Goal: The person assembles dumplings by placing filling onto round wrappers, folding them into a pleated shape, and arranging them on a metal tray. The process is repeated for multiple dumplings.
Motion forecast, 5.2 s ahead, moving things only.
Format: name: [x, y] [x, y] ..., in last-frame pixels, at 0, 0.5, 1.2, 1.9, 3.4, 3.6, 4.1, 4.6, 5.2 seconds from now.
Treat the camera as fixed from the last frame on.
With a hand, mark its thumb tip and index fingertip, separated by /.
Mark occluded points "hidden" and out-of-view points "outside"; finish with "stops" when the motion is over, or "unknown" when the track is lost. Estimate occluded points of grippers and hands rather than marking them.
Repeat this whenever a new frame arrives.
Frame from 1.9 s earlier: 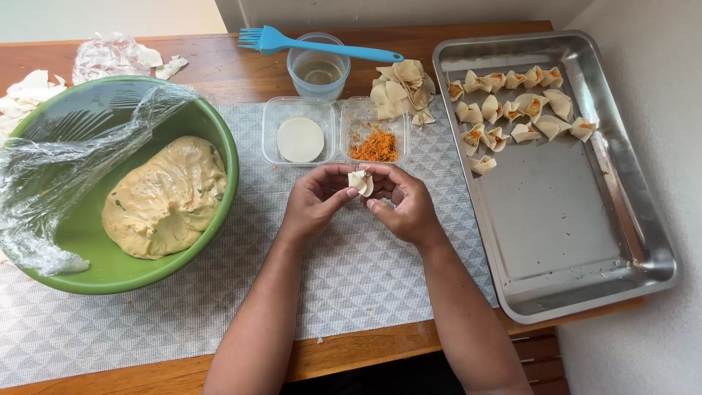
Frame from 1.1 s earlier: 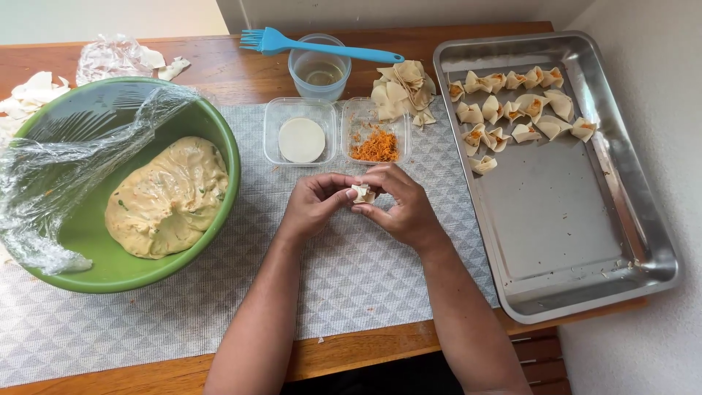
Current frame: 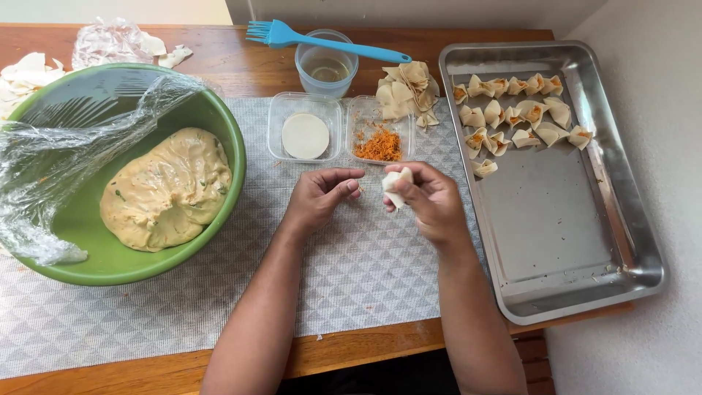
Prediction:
folded dumpling: [396, 187] [538, 180] [380, 195] [370, 189] [369, 188] [368, 189] [368, 188] [370, 191] [372, 193]
left hand: [358, 183]/[363, 170] [358, 184]/[363, 171] [362, 194]/[374, 179] [359, 187]/[370, 176] [359, 184]/[371, 177] [360, 186]/[370, 177] [358, 184]/[369, 178] [360, 187]/[368, 180] [366, 193]/[368, 171]
right hand: [399, 185]/[390, 172] [525, 187]/[535, 169] [382, 204]/[366, 183] [396, 147]/[394, 145] [376, 184]/[377, 185] [372, 186]/[376, 189] [374, 183]/[372, 181] [381, 199]/[360, 172] [369, 201]/[358, 184]

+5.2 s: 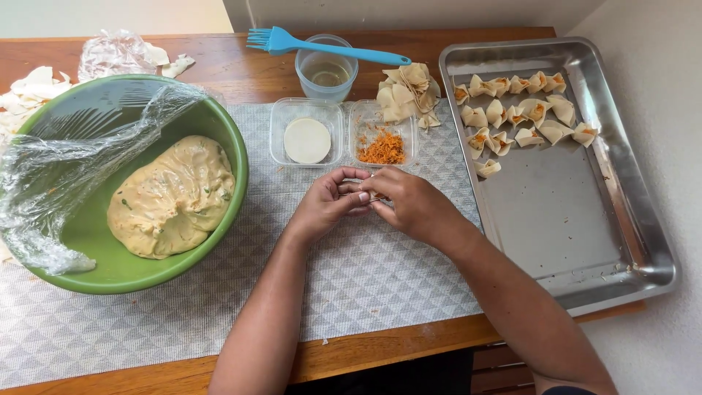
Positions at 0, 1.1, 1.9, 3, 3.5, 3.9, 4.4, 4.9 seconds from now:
folded dumpling: [374, 196] [515, 162] stops
round white dumpling wrapper: [307, 140] [307, 140] [307, 140] [307, 140] [307, 140] [321, 137] [321, 137] [325, 143]
left hand: [368, 196]/[369, 174] [367, 191]/[372, 176] [358, 192]/[353, 199] [310, 146]/[312, 140] [322, 156]/[309, 129] [326, 155]/[310, 132] [322, 148]/[311, 134] [315, 132]/[312, 129]
right hand: [371, 205]/[359, 187] [504, 170]/[512, 148] [389, 179]/[403, 197] [353, 196]/[351, 197] stops

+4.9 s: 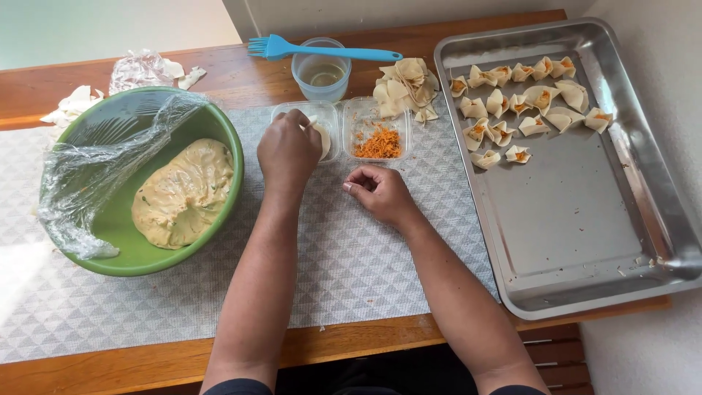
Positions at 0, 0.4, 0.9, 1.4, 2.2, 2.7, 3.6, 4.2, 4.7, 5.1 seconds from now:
round white dumpling wrapper: [321, 140] [331, 156] [346, 174] [358, 175] stops
left hand: [308, 130]/[306, 127] [317, 151]/[321, 149] [340, 171]/[349, 172] [347, 170]/[359, 172] [349, 180]/[360, 167] stops
right hand: [345, 187]/[345, 190] [359, 171]/[345, 176] [360, 167]/[359, 173] [380, 147]/[370, 157] [160, 221]/[174, 226] [152, 210]/[164, 222] [168, 188]/[168, 197] [169, 184]/[170, 186] [193, 178]/[193, 177] [187, 194]/[192, 201]

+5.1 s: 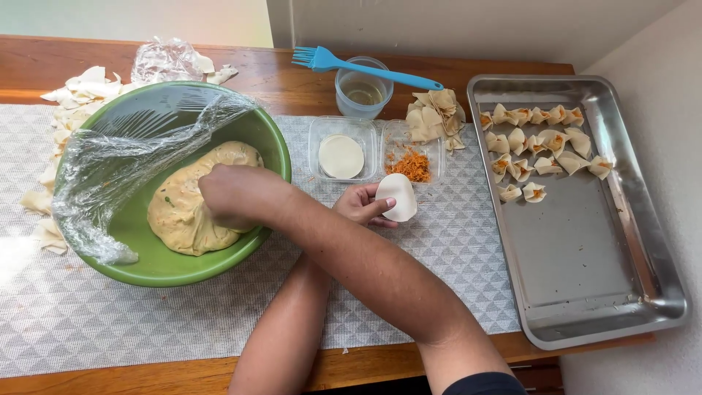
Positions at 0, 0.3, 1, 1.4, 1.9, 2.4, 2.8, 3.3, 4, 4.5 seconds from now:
right hand: [223, 203]/[224, 210] [210, 193]/[221, 197] [189, 169]/[215, 185] [200, 183]/[185, 182] [221, 185]/[231, 188] [193, 181]/[207, 195] [197, 146]/[198, 181] [246, 160]/[203, 149] [448, 160]/[429, 147] [392, 110]/[371, 104]

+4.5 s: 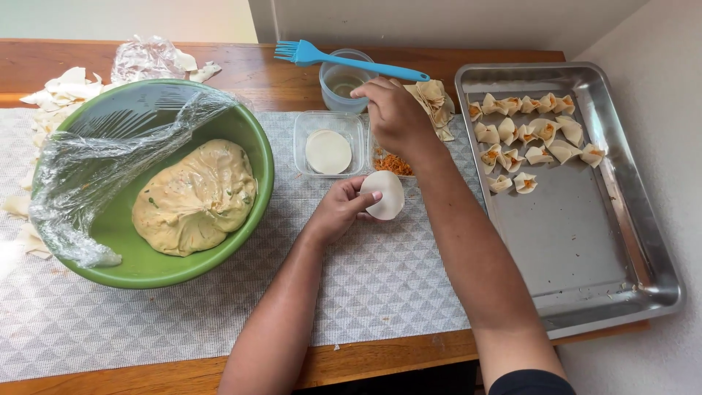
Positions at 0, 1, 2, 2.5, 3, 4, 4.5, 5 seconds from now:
left hand: [381, 195]/[386, 186] [374, 185]/[388, 191] [362, 182]/[375, 177] [364, 182]/[378, 178] [361, 181]/[375, 176] [357, 179]/[369, 173] [357, 183]/[370, 177] [364, 182]/[379, 178]
right hand: [375, 103]/[353, 97] [310, 93]/[357, 117] [402, 185]/[374, 178] [382, 206]/[379, 187] [384, 206]/[387, 188] [389, 212]/[388, 203] [423, 190]/[416, 177] [421, 200]/[404, 188]

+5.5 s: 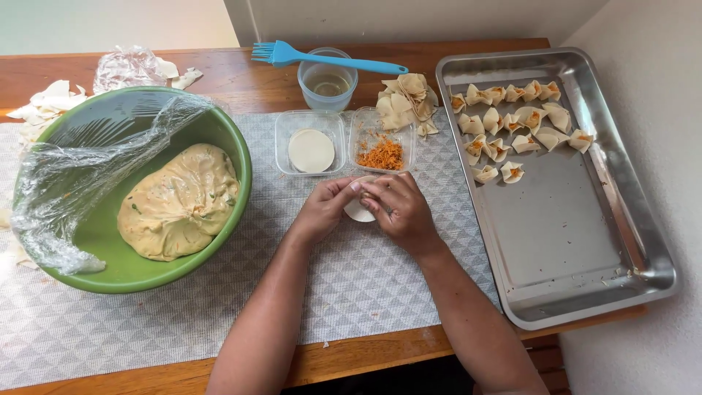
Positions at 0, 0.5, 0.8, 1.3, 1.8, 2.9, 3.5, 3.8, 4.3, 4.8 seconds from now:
round white dumpling wrapper: [360, 205] [360, 202] [361, 200] [362, 201] [362, 199] [364, 187] stops
small lump of beige filling: [384, 196] [366, 198] [367, 196] [369, 196] [362, 192] [371, 187] hidden hidden hidden hidden
left hand: [357, 182]/[374, 181] [373, 198]/[380, 179] [370, 197]/[378, 178] [369, 196]/[376, 176] [359, 190]/[369, 174] [369, 205]/[369, 176] [374, 203]/[373, 182] [373, 200]/[375, 183] [369, 202]/[376, 181] [363, 194]/[372, 183]
right hand: [363, 201]/[362, 189] [368, 205]/[367, 196] [369, 205]/[367, 194] [371, 203]/[370, 193] [365, 222]/[362, 200] [377, 199]/[375, 184] [373, 200]/[371, 185] [376, 200]/[370, 187] [379, 193]/[378, 183] [380, 194]/[378, 186]

